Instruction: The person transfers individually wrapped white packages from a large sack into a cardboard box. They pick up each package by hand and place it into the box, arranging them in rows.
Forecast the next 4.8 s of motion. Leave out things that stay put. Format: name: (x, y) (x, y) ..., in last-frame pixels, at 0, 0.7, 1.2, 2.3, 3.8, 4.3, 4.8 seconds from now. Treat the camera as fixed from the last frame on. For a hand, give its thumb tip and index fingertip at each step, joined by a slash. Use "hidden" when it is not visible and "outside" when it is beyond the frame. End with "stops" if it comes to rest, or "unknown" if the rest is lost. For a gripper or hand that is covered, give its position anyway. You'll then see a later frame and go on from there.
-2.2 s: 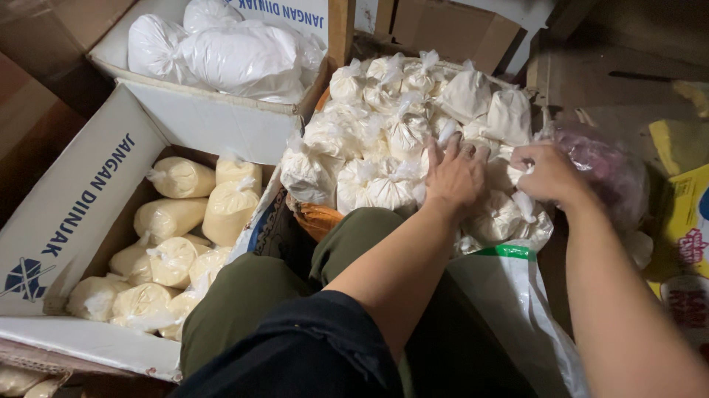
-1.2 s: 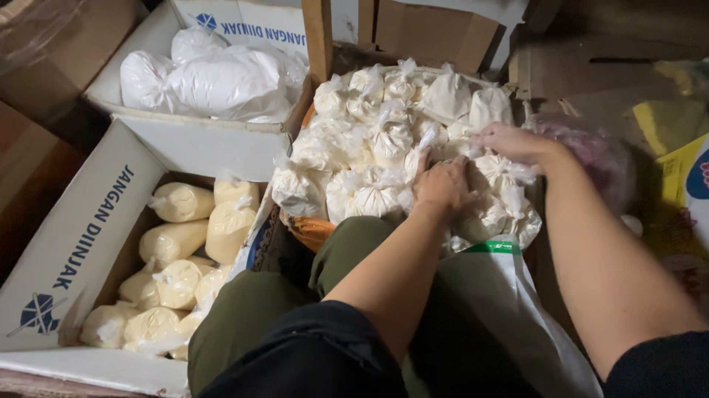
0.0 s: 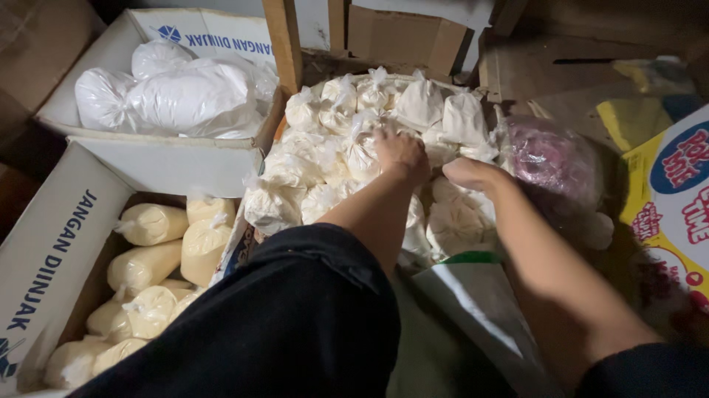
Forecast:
knotted bag of white powder: (419, 103) (419, 103) (414, 97) (426, 86) (430, 108) stops
left hand: (421, 153)/(413, 147) (423, 150)/(408, 137) (413, 132)/(406, 109) (427, 118)/(407, 88) (469, 193)/(458, 166) (464, 197)/(455, 178) (463, 194)/(454, 181)
right hand: (449, 176)/(447, 183) (438, 134)/(434, 129) (418, 108)/(419, 86) (427, 105)/(441, 75) (462, 140)/(468, 143) (466, 159)/(469, 159) (499, 186)/(501, 196)

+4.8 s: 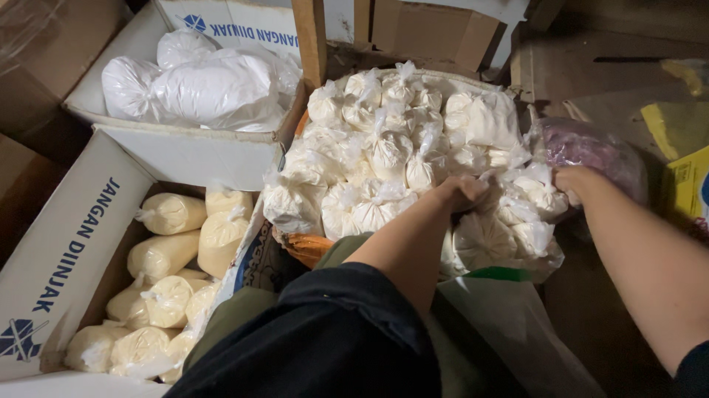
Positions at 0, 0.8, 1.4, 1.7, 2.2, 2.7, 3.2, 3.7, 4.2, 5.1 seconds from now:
knotted bag of white powder: (491, 119) (491, 119) (491, 119) (491, 119) (495, 113) (494, 139) (498, 142) (487, 154) (489, 166) (508, 142)
left hand: (489, 198)/(479, 184) (493, 192)/(484, 188) (473, 160)/(479, 133) (461, 129)/(457, 127) (453, 143)/(446, 139) (450, 147)/(447, 152) (459, 155)/(448, 163) (461, 175)/(453, 167) (456, 180)/(452, 168) (449, 163)/(449, 142)
right hand: (525, 191)/(526, 200) (525, 178)/(522, 182) (511, 115)/(509, 110) (501, 96)/(509, 83) (489, 99)/(498, 76) (485, 133)/(497, 93) (489, 149)/(500, 103) (478, 164)/(482, 123) (482, 172)/(487, 134) (516, 130)/(519, 92)

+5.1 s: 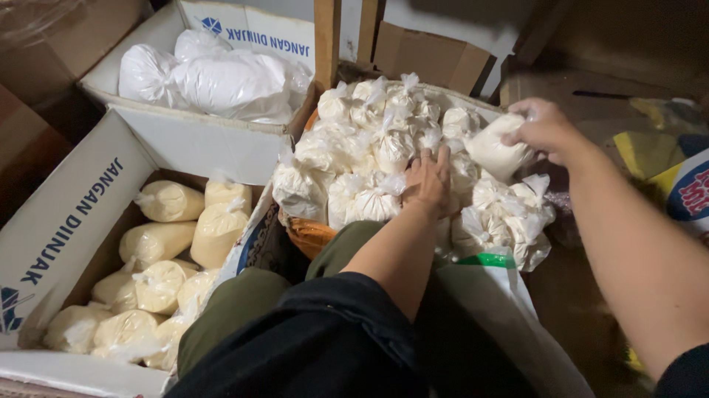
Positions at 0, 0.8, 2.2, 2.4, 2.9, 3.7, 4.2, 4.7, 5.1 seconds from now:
knotted bag of white powder: (498, 147) (478, 166) hidden hidden hidden (474, 100) (418, 149) (412, 160) (407, 168)
left hand: (445, 170)/(445, 151) (460, 179)/(459, 142) (358, 95)/(340, 88) (382, 114)/(376, 113) (365, 142)/(359, 134) (375, 189)/(378, 159) (466, 208)/(465, 201) (431, 187)/(433, 191) (407, 122)/(393, 116)
right hand: (506, 143)/(509, 111) (487, 165)/(469, 154) (398, 147)/(384, 118) (405, 147)/(379, 128) (411, 165)/(393, 150) (491, 86)/(500, 74) (433, 140)/(430, 129) (410, 165)/(402, 161) (423, 131)/(418, 129)

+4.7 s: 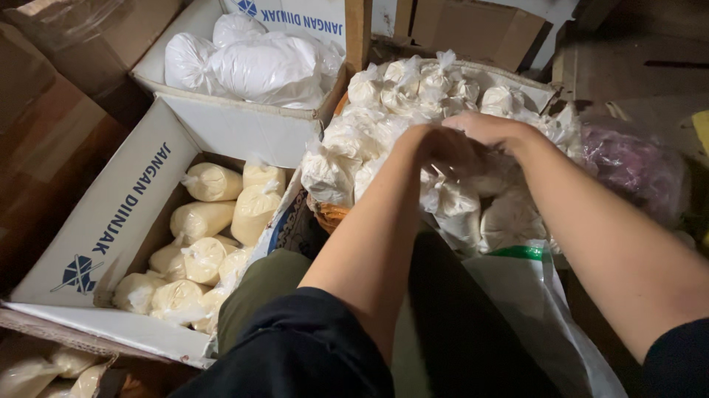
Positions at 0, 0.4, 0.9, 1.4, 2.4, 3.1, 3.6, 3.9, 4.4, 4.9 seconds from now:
knotted bag of white powder: (452, 142) (446, 151) (449, 158) (457, 165) (447, 151) (447, 151) (447, 151) hidden hidden hidden
left hand: (471, 172)/(474, 176) (449, 102)/(433, 95) (451, 152)/(439, 148) (464, 161)/(451, 153) (499, 224)/(490, 208) (517, 237)/(511, 219) (522, 244)/(517, 222) (487, 139)/(469, 111) (477, 165)/(467, 141) (478, 150)/(475, 138)
right hand: (450, 148)/(442, 144) (466, 112)/(460, 109) (473, 144)/(461, 153) (446, 134)/(454, 145) (574, 86)/(554, 92) (589, 176)/(609, 188) (576, 167)/(582, 178) (563, 108)/(555, 117) (502, 145)/(501, 144) (511, 142)/(515, 159)

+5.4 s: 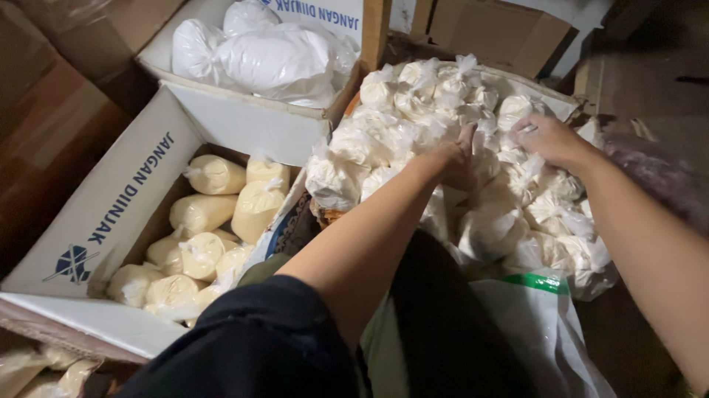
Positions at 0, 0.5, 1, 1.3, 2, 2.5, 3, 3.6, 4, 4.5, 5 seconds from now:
knotted bag of white powder: (410, 197) (410, 197) (423, 208) (447, 213) (427, 207) hidden hidden hidden hidden hidden hidden
knotted bag of white powder: (332, 181) (332, 181) (334, 191) (335, 199) (317, 193) (322, 195) (319, 193) (316, 192) (316, 192) (326, 181) (352, 143)
left hand: (464, 186)/(464, 157) (364, 121)/(363, 104) (359, 172)/(349, 143) (366, 191)/(349, 137) (376, 191)/(350, 143) (374, 181)/(353, 142) (371, 169)/(340, 142) (379, 177)/(346, 149) (370, 179)/(355, 165) (373, 169)/(360, 158) (370, 164)/(334, 139)
right hand: (509, 137)/(513, 135) (427, 124)/(424, 108) (423, 197)/(404, 180) (454, 207)/(442, 188) (402, 193)/(386, 177) (402, 183)/(388, 168) (396, 172)/(385, 157) (393, 169)/(390, 163) (399, 168)/(394, 156) (386, 188)/(388, 172) (368, 157)/(370, 114)

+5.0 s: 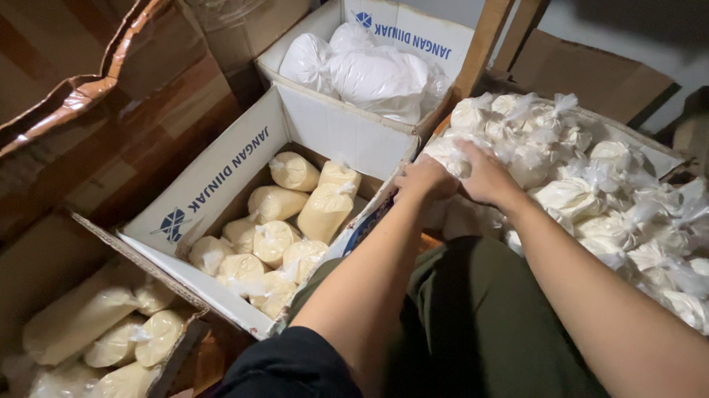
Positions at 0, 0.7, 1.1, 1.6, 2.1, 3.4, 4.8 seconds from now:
knotted bag of white powder: (445, 161) (412, 195) stops
knotted bag of yellow powder: (325, 212) (325, 212) (322, 210) (313, 214) (323, 215) (313, 222) (309, 216)
left hand: (454, 184)/(420, 157) (406, 159)/(393, 157) (331, 184)/(323, 187) (280, 222)/(261, 206) (280, 228)/(265, 218) (285, 224)/(269, 214) (298, 226)/(289, 215)
right hand: (450, 179)/(458, 140) (412, 164)/(409, 137) (346, 193)/(340, 176) (319, 204)/(323, 182) (334, 197)/(342, 181) (310, 223)/(317, 217) (320, 213)/(321, 194)

